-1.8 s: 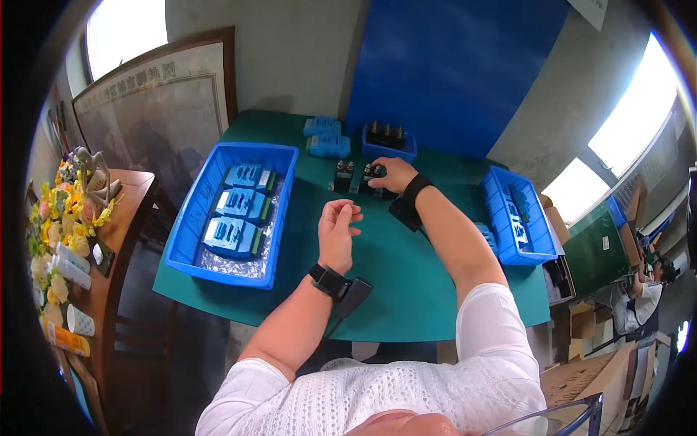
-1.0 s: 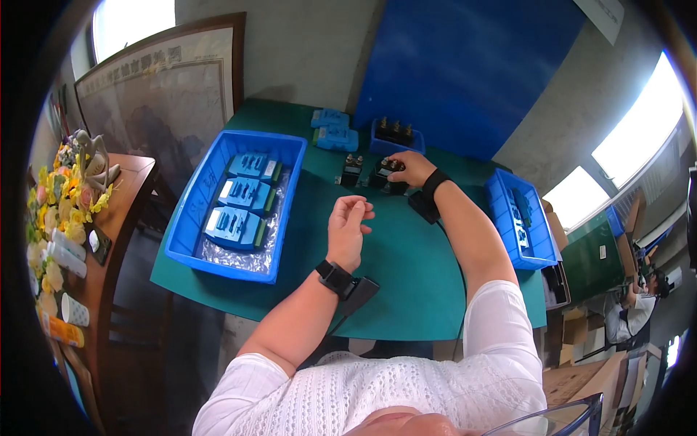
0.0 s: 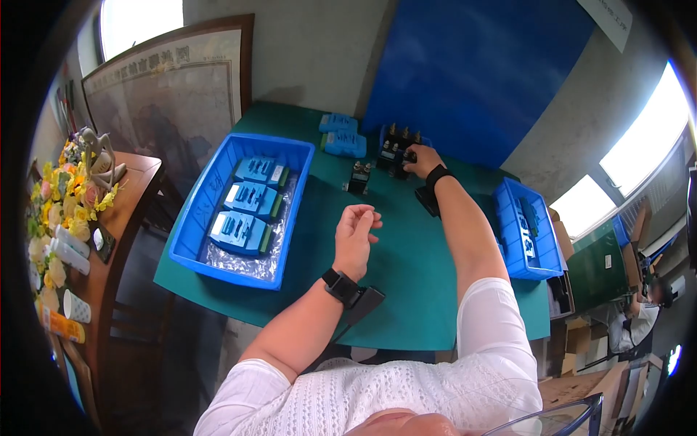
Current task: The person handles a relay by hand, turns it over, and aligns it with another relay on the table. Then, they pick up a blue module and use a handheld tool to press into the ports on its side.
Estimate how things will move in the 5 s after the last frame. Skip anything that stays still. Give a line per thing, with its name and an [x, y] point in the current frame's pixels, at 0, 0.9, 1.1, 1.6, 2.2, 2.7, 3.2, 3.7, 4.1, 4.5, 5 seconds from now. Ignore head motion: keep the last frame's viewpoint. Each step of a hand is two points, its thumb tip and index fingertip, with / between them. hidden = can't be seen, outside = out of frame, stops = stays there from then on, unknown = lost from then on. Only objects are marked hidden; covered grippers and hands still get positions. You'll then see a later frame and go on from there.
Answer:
black relay with metal studs: [358, 178] [358, 178] [359, 178] [434, 174] stops
right hand: [406, 168]/[409, 151] [392, 150]/[402, 132] [353, 178]/[359, 156] [428, 178]/[433, 162] [433, 172]/[432, 156] [433, 171]/[432, 157] [431, 170]/[430, 155] [429, 161]/[434, 152] [496, 188]/[500, 184] [539, 245]/[544, 239] [536, 228]/[539, 221]

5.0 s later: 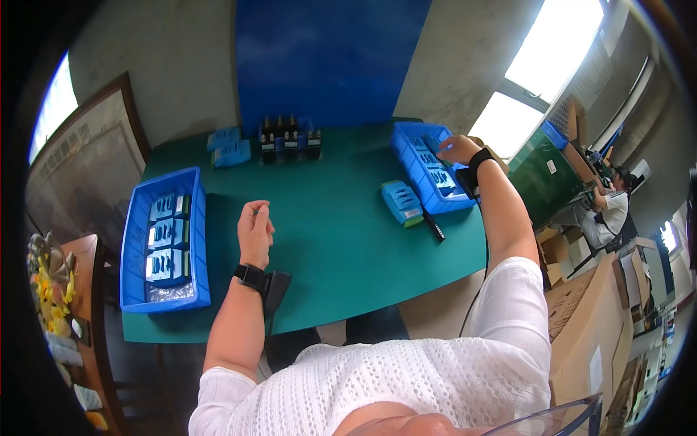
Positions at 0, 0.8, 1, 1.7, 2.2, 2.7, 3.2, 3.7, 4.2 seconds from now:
blue module with green terminals: [402, 203] [352, 227] [348, 229] [348, 229] [348, 229] [315, 223] [289, 205] [298, 210] [213, 198]
black tester pen: [433, 227] hidden hidden [383, 177] [364, 191] [359, 193] [374, 183] stops
left hand: [264, 206]/[268, 204] [291, 222]/[287, 211] [298, 230]/[294, 216] [307, 236]/[308, 227] [315, 236]/[314, 228] [308, 233]/[296, 212] [284, 215]/[270, 193] [293, 219]/[284, 200] [178, 194]/[211, 188]
right hand: [438, 157]/[441, 150] [357, 219]/[362, 194] [412, 225]/[416, 218] [388, 168]/[379, 162] [355, 197]/[352, 187] [368, 191]/[354, 179] [388, 178]/[372, 175] [400, 176]/[381, 178] [398, 177]/[378, 179]

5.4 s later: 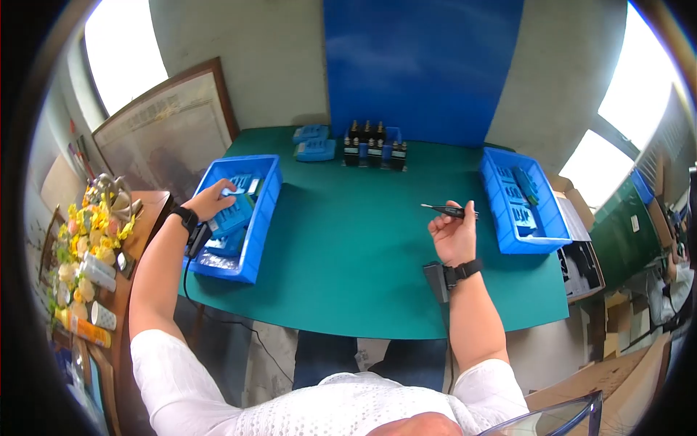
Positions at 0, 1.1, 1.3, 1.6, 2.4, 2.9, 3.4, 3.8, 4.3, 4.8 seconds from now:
blue module with green terminals: [231, 216] [239, 227] [236, 234] [227, 233] [205, 230] [223, 252] [218, 253] [229, 253] [216, 254] [205, 255]
left hand: [233, 201]/[234, 191] [238, 243]/[234, 211] [243, 238]/[236, 208] [240, 245]/[242, 196] [186, 218]/[195, 217] [197, 245]/[205, 243] [197, 248]/[202, 242] [230, 258]/[237, 244] [221, 257]/[221, 253] [308, 236]/[314, 218]
right hand: [473, 203]/[450, 204] [471, 201]/[448, 205] [469, 200]/[446, 203] [469, 200]/[445, 203] [466, 200]/[443, 204] [462, 200]/[439, 205] [464, 201]/[442, 205] [468, 201]/[449, 205] [465, 202]/[453, 210] [457, 204]/[447, 204]

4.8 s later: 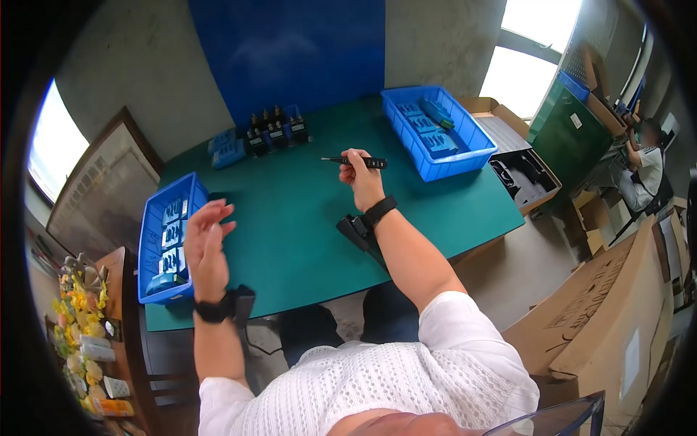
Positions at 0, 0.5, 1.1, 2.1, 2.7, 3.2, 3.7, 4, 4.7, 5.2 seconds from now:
black tester pen: [357, 161] [354, 160] [428, 135] [467, 125] hidden hidden [282, 65] [277, 182] [321, 179] [346, 158]
blue module with green terminals: [436, 114] [436, 114] [436, 114] [436, 114] [436, 126] [438, 122] [239, 97] [253, 192] [275, 198] [270, 191]
blue plastic bin of modules: [437, 132] [437, 132] [437, 132] [429, 150] [438, 151] stops
left hand: [215, 225]/[215, 208] [259, 193]/[263, 191] [263, 195]/[268, 192] [269, 200]/[273, 196] [264, 198]/[268, 196] [265, 199]/[269, 196] [258, 199]/[260, 193] [238, 193]/[258, 187] [258, 196]/[270, 188] [271, 204]/[261, 183]
right hand: [353, 150]/[346, 155] [350, 150]/[343, 154] [405, 136]/[417, 123] [445, 140]/[453, 121] [437, 129]/[441, 116] [440, 122]/[444, 108] [262, 88]/[259, 65] [261, 194]/[258, 164] [303, 177]/[297, 169] [349, 147]/[334, 156]

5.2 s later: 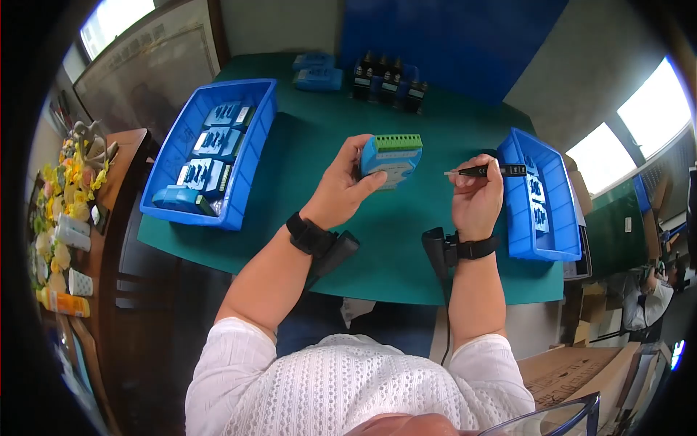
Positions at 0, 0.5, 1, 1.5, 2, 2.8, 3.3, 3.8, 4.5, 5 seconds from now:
black tester pen: [489, 171] [499, 185] [505, 193] [501, 191] [510, 194] [511, 204] [508, 207] [504, 206] [504, 198] [497, 198]
blue module with green terminals: [391, 159] [402, 179] [401, 181] [396, 175] [400, 178] stops
left hand: [384, 175]/[379, 141] [390, 197]/[401, 166] [396, 199]/[402, 168] [393, 192]/[397, 162] [391, 193]/[400, 164] [396, 198]/[403, 169] stops
right hand: [497, 161]/[478, 161] [511, 181]/[483, 173] [509, 194]/[487, 180] [493, 180]/[489, 173] [522, 191]/[498, 177] [510, 205]/[491, 187] [504, 205]/[487, 186] [498, 204]/[484, 188] [501, 192]/[481, 178] [491, 191]/[477, 179]

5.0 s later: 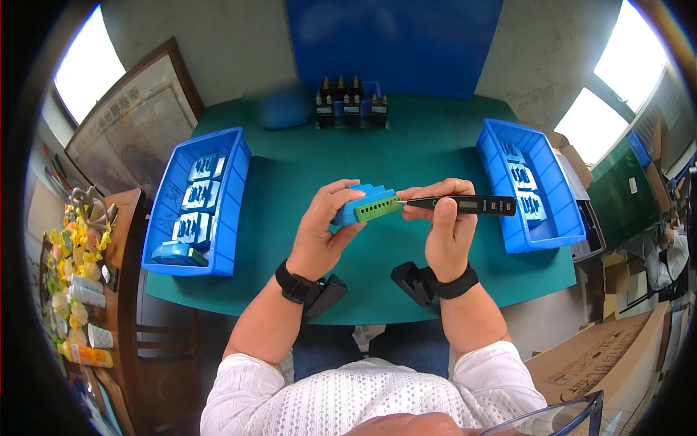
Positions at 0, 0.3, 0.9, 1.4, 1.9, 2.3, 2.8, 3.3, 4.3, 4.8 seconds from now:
black tester pen: [458, 204] [457, 204] [457, 215] [461, 214] [455, 215] [453, 215] [450, 214] [457, 227] [447, 234] [446, 237]
right hand: [447, 199]/[435, 188] [444, 200]/[433, 189] [435, 211]/[432, 197] [446, 211]/[438, 196] [442, 215]/[433, 195] [436, 213]/[431, 196] [435, 216]/[428, 197] [439, 232]/[436, 211] [418, 231]/[425, 221] [415, 237]/[422, 226]

